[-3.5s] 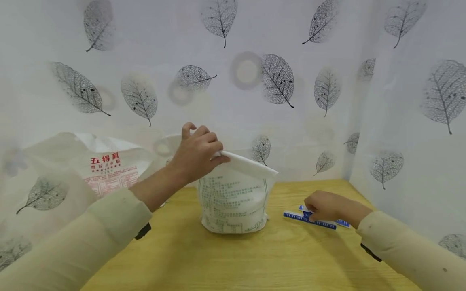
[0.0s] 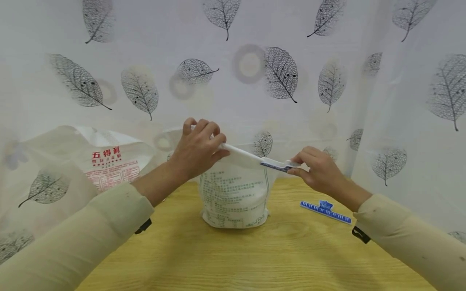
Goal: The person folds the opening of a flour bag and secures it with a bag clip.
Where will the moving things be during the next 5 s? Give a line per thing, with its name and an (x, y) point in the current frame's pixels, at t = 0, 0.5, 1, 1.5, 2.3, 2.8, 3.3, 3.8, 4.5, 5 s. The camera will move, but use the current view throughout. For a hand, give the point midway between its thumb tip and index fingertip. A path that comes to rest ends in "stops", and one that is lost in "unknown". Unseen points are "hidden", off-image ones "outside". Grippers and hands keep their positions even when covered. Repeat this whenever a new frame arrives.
blue and white bag clip: (282, 167) (281, 166) (275, 165) (272, 164) (265, 162) (259, 160) (251, 158) (244, 156) (242, 152) (239, 163)
right hand: (291, 169) (289, 168) (284, 168) (280, 166) (273, 165) (267, 163) (260, 161) (250, 159) (246, 155) (246, 167)

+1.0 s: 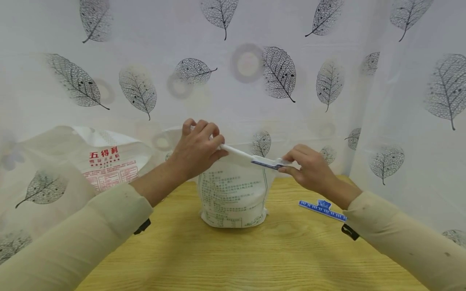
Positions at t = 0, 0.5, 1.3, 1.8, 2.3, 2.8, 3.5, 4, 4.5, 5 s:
white flour bag with green print: (232, 186) (232, 186) (232, 186) (233, 186) (233, 186) (233, 186) (233, 187) (232, 188) (228, 196) (230, 197)
blue and white bag clip: (274, 164) (270, 163) (263, 162) (257, 160) (249, 157) (242, 156) (240, 152) (237, 163) (237, 200) (237, 204)
left hand: (223, 150) (223, 150) (225, 151) (227, 149) (227, 151) (228, 149) (229, 143) (218, 151) (210, 163) (222, 172)
right hand: (282, 167) (278, 166) (271, 164) (266, 163) (258, 161) (249, 158) (245, 155) (244, 167) (249, 198) (248, 209)

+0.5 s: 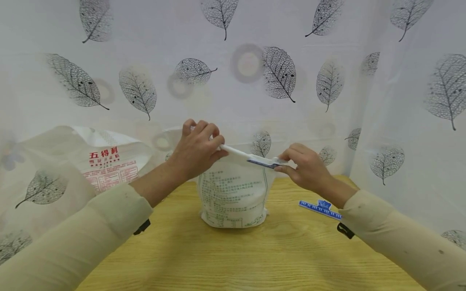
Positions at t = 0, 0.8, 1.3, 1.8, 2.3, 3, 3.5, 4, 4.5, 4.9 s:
white flour bag with green print: (232, 186) (232, 186) (233, 186) (233, 187) (233, 187) (233, 187) (232, 188) (229, 196) (230, 198) (233, 198)
blue and white bag clip: (270, 163) (263, 162) (257, 160) (249, 158) (242, 156) (240, 152) (238, 163) (237, 201) (238, 204) (239, 206)
left hand: (223, 150) (225, 151) (227, 150) (227, 151) (228, 149) (229, 143) (218, 151) (210, 163) (222, 172) (227, 179)
right hand: (279, 166) (271, 164) (266, 163) (258, 161) (249, 159) (245, 155) (244, 167) (249, 198) (248, 209) (255, 192)

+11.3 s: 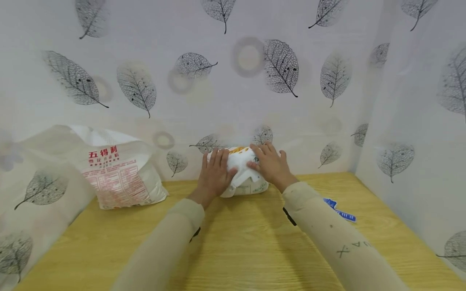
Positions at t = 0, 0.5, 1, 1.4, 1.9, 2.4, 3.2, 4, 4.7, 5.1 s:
blue and white bag clip: (243, 176) (240, 176) (250, 167) stops
left hand: (231, 158) (205, 161) (186, 167) (174, 173) (155, 179) (141, 185) (119, 194) (101, 193) (119, 185) (119, 185)
right hand: (249, 154) (250, 156) (246, 158) (234, 172) (226, 182) (218, 187) (212, 190) (201, 197) (197, 201) (199, 201)

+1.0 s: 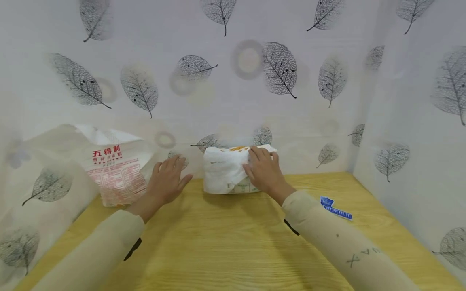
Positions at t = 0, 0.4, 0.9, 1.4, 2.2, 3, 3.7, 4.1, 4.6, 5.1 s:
white flour bag with red print: (114, 165) (114, 165) (114, 165) (114, 165) (114, 165) (114, 165) (115, 164) (118, 165) (125, 166) (130, 166)
left hand: (187, 166) (175, 172) (157, 178) (144, 183) (123, 192) (105, 191) (122, 183) (122, 183) (130, 185) (134, 190)
right hand: (245, 158) (233, 171) (226, 181) (218, 186) (212, 188) (201, 195) (198, 199) (200, 199) (197, 201) (196, 201)

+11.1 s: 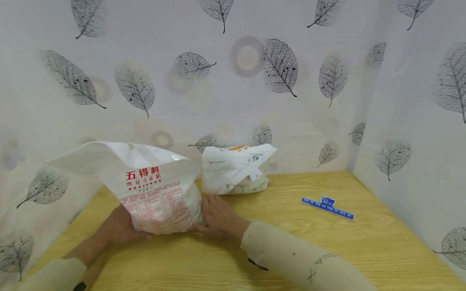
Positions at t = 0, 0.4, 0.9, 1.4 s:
white flour bag with red print: (149, 187) (151, 188) (154, 190) (158, 191)
left hand: (150, 217) (153, 219) (156, 222) (160, 223)
right hand: (195, 216) (199, 218) (202, 217) (205, 220)

